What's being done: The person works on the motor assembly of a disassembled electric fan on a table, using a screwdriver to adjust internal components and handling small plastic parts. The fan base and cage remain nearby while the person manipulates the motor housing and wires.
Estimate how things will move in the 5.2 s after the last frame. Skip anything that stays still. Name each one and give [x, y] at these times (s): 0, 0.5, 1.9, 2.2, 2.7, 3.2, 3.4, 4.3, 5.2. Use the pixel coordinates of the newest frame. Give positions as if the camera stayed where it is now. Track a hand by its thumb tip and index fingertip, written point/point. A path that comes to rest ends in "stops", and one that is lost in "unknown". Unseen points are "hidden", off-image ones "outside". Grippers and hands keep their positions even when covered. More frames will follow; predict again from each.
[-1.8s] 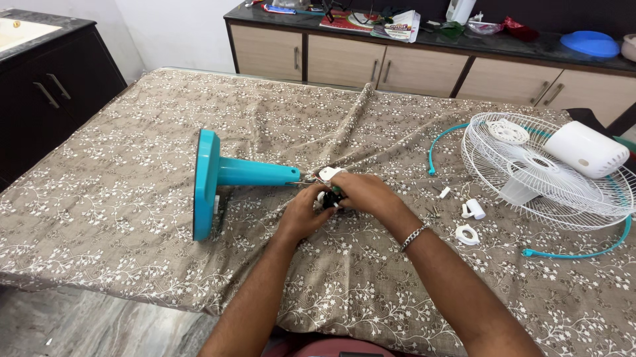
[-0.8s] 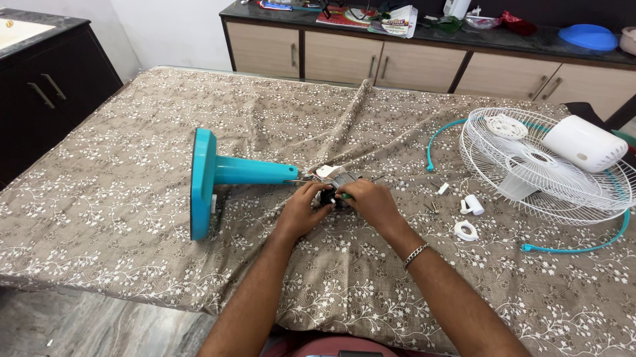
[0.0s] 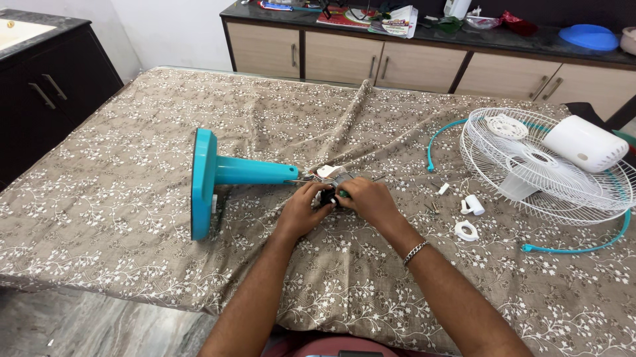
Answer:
green-handled screwdriver: [343, 192] [349, 189] [344, 194] [343, 195] [379, 191] [414, 203] [436, 191] [445, 230] [441, 217]
grey and black fan motor assembly: [334, 189] [333, 191] [335, 191] [336, 189] [345, 191] stops
right hand: [338, 199]/[342, 190] [343, 200]/[345, 193] [337, 203]/[346, 197] [339, 202]/[346, 195] [367, 200]/[372, 201] [408, 211]/[415, 208] [428, 196]/[433, 190] [425, 207]/[428, 206] [433, 202]/[440, 204]

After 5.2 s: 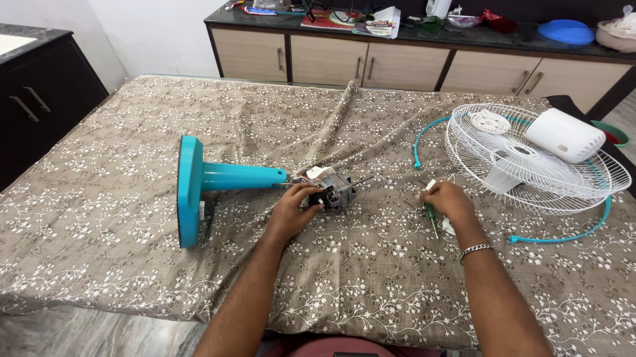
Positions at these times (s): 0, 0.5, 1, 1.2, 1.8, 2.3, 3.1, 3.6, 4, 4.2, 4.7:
chunky white plastic knob: [457, 200] [457, 200] [457, 200] [457, 200] hidden hidden hidden [458, 199] [431, 198] stops
right hand: [421, 199]/[428, 200] [443, 183]/[444, 178] [436, 183]/[427, 172] [456, 180]/[449, 173] [428, 185]/[432, 182] [421, 182]/[424, 182] [451, 173]/[450, 176] [463, 194]/[474, 199] [436, 197]/[441, 195] [465, 199]/[466, 199] [467, 202]/[471, 201]

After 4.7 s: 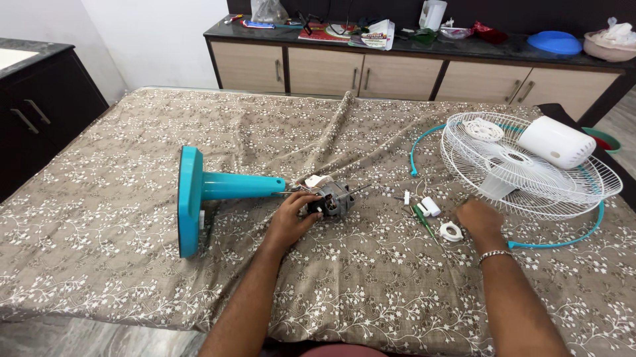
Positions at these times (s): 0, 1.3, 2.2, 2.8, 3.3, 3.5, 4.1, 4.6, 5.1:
small metal screw: hidden hidden hidden hidden hidden [384, 195] [368, 195] [334, 210] [332, 216]
left hand: [321, 217]/[319, 197] [322, 216]/[320, 198] [321, 217]/[319, 198] [321, 216]/[319, 196] [321, 217]/[318, 197] [321, 217]/[317, 195] [319, 208]/[313, 197] [328, 218]/[331, 211] [329, 224]/[328, 215]
right hand: [463, 208]/[467, 207] [400, 201]/[408, 201] [397, 211]/[399, 210] [395, 207]/[398, 204] [388, 201]/[389, 204] [383, 202]/[390, 202] [367, 197]/[368, 203] [335, 216]/[329, 220] [338, 216]/[335, 224]

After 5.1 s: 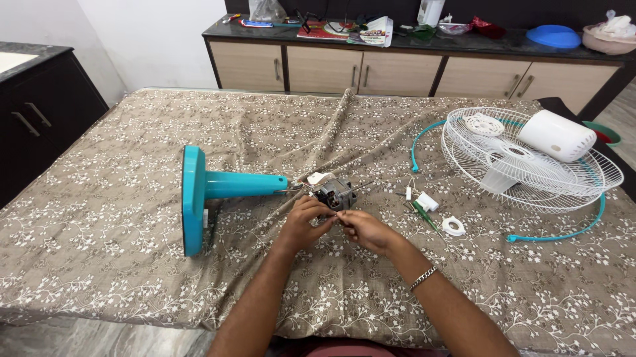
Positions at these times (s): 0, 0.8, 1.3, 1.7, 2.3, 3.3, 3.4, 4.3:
right hand: [343, 214]/[340, 221] [364, 199]/[338, 209] [361, 200]/[334, 210] [361, 201]/[333, 211] [351, 212]/[337, 206] [348, 215]/[341, 209] [347, 215]/[340, 212] [344, 217]/[337, 218]

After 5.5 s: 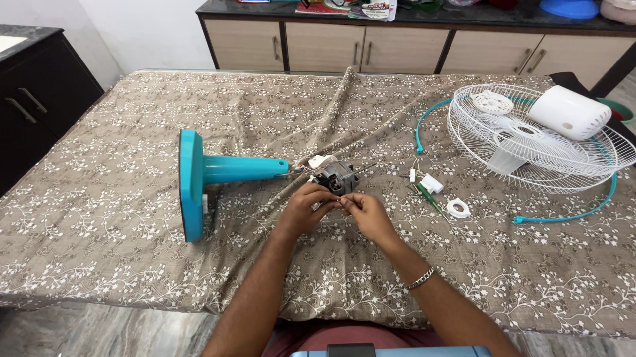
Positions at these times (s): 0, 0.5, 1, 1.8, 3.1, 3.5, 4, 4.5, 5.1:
left hand: [336, 206]/[335, 198] [335, 206]/[335, 199] [336, 206]/[334, 198] [317, 188]/[313, 183] [320, 191]/[318, 184] [322, 179]/[316, 177] stops
right hand: [343, 201]/[339, 201] [342, 201]/[340, 201] [341, 200]/[338, 202] [334, 191]/[338, 185] [332, 189]/[328, 180] stops

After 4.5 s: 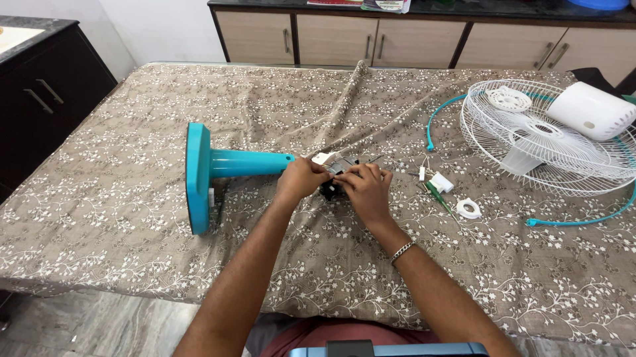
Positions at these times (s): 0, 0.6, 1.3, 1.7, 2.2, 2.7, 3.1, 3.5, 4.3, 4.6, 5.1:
grey and black fan motor assembly: [336, 174] [334, 175] [338, 169] [340, 162] [339, 159] [338, 160] [338, 161] [337, 162] [339, 164] stops

